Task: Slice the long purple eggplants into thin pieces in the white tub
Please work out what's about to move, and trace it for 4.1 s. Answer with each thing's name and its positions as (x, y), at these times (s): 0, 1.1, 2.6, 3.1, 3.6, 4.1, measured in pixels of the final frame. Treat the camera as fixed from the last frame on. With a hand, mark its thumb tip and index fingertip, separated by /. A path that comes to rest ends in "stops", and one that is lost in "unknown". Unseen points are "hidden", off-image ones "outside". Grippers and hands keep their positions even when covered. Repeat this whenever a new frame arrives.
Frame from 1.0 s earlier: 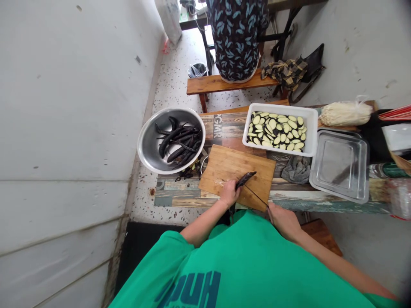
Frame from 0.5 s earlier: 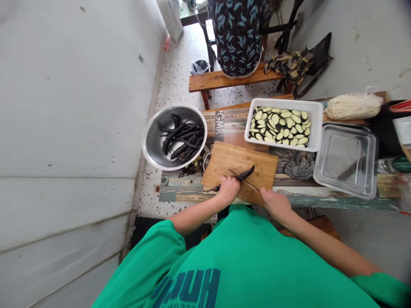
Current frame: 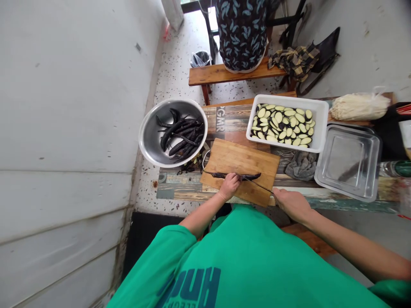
black cleaver: (259, 186) (255, 188) (252, 185) (249, 186) (250, 165) (242, 184)
long purple eggplant: (234, 176) (225, 177) (221, 175) stops
left hand: (241, 181)/(242, 182) (238, 183)/(239, 184) (233, 181)/(235, 181) (232, 182)/(233, 181) (231, 182)/(233, 182) (225, 181)/(228, 178)
right hand: (279, 197)/(278, 197) (277, 203)/(276, 204) (273, 201)/(271, 202) (271, 199)/(269, 201) (257, 179)/(261, 181) (257, 194)/(259, 197)

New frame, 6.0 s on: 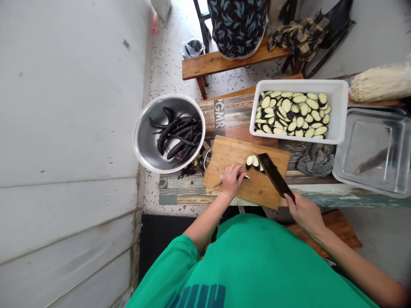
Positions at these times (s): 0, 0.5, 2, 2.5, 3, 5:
black cleaver: (274, 175) (288, 181) hidden hidden (265, 186) hidden
dark eggplant tip: (269, 167) (268, 169) (142, 192) (153, 176) hidden hidden
left hand: (246, 174)/(242, 167) (266, 174)/(269, 157) (146, 192)/(144, 195) (153, 175)/(151, 176) (137, 186)/(140, 185) (138, 174)/(140, 169)
right hand: (285, 196)/(288, 199) (293, 198)/(295, 205) unknown

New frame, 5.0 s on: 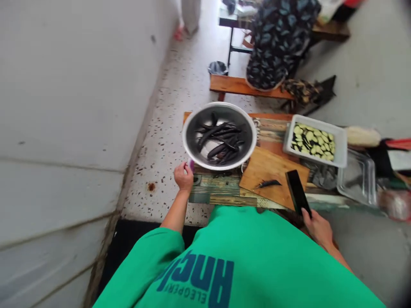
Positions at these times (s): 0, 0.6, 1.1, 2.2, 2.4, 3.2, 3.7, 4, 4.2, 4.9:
black cleaver: hidden (297, 189) (299, 189) (289, 192) (286, 185) (291, 186) (295, 197) (277, 178) (285, 171) (290, 193)
long purple eggplant: (270, 183) (272, 183) (282, 183) (276, 184) (276, 184) (276, 184) (276, 184) (274, 184) stops
left hand: (187, 168)/(188, 163) (279, 188)/(278, 183) (286, 187)/(286, 184) (283, 190)/(280, 194) (283, 189)/(281, 192) (283, 188)/(283, 190) (281, 189)/(281, 191) (281, 189)/(280, 190) (281, 188)/(281, 189) (277, 188)/(278, 189)

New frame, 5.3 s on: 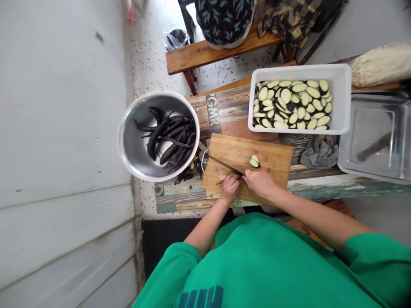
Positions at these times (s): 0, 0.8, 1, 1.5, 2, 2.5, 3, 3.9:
black cleaver: (227, 166) (261, 188) (261, 187) (235, 174) (260, 177) (258, 184) (245, 174) (258, 196)
left hand: (241, 181)/(243, 181) (239, 184)/(240, 185) (238, 184)/(240, 185) (236, 180)/(237, 183) (237, 181)/(238, 182) (236, 181)/(238, 182) (236, 180)/(238, 180) (258, 178)/(260, 172)
right hand: (247, 176)/(252, 178) (288, 205)/(287, 205) (290, 199)/(288, 201) (258, 187)/(260, 187) (269, 191)/(272, 197) (278, 197)/(281, 197) (259, 186)/(264, 186) (285, 198)/(283, 198)

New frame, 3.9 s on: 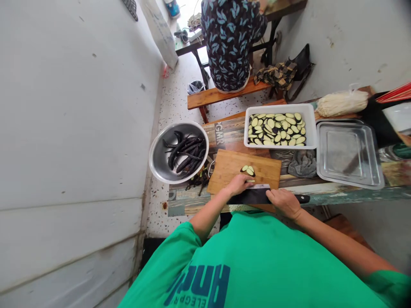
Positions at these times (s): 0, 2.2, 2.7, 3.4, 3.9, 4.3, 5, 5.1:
black cleaver: (252, 196) hidden hidden (254, 192) (266, 181) (263, 192) (250, 177) (256, 183)
long purple eggplant: hidden hidden (184, 161) (143, 155) (231, 181) stops
left hand: (252, 182)/(253, 178) (214, 146)/(218, 139) (184, 167)/(183, 163) (152, 156)/(148, 141) (251, 188)/(253, 179) (247, 187)/(246, 190) stops

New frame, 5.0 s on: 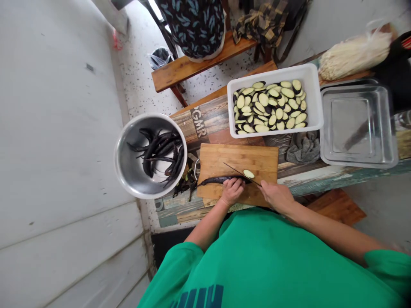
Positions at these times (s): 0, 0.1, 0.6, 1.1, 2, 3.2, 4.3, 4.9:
black cleaver: (243, 175) (251, 182) (239, 174) (260, 193) (255, 191) (252, 189) (254, 191) (242, 182)
left hand: (242, 186)/(243, 185) (242, 186)/(244, 185) (242, 186)/(244, 185) (240, 187)/(241, 188) (236, 187)/(236, 187) (235, 187)/(236, 187) stops
right hand: (257, 187)/(262, 188) (268, 195)/(272, 196) (254, 186)/(259, 188) (275, 206)/(280, 207) (281, 209)/(281, 207) (269, 202)/(275, 204) (271, 206)/(277, 207) (258, 196)/(265, 197)

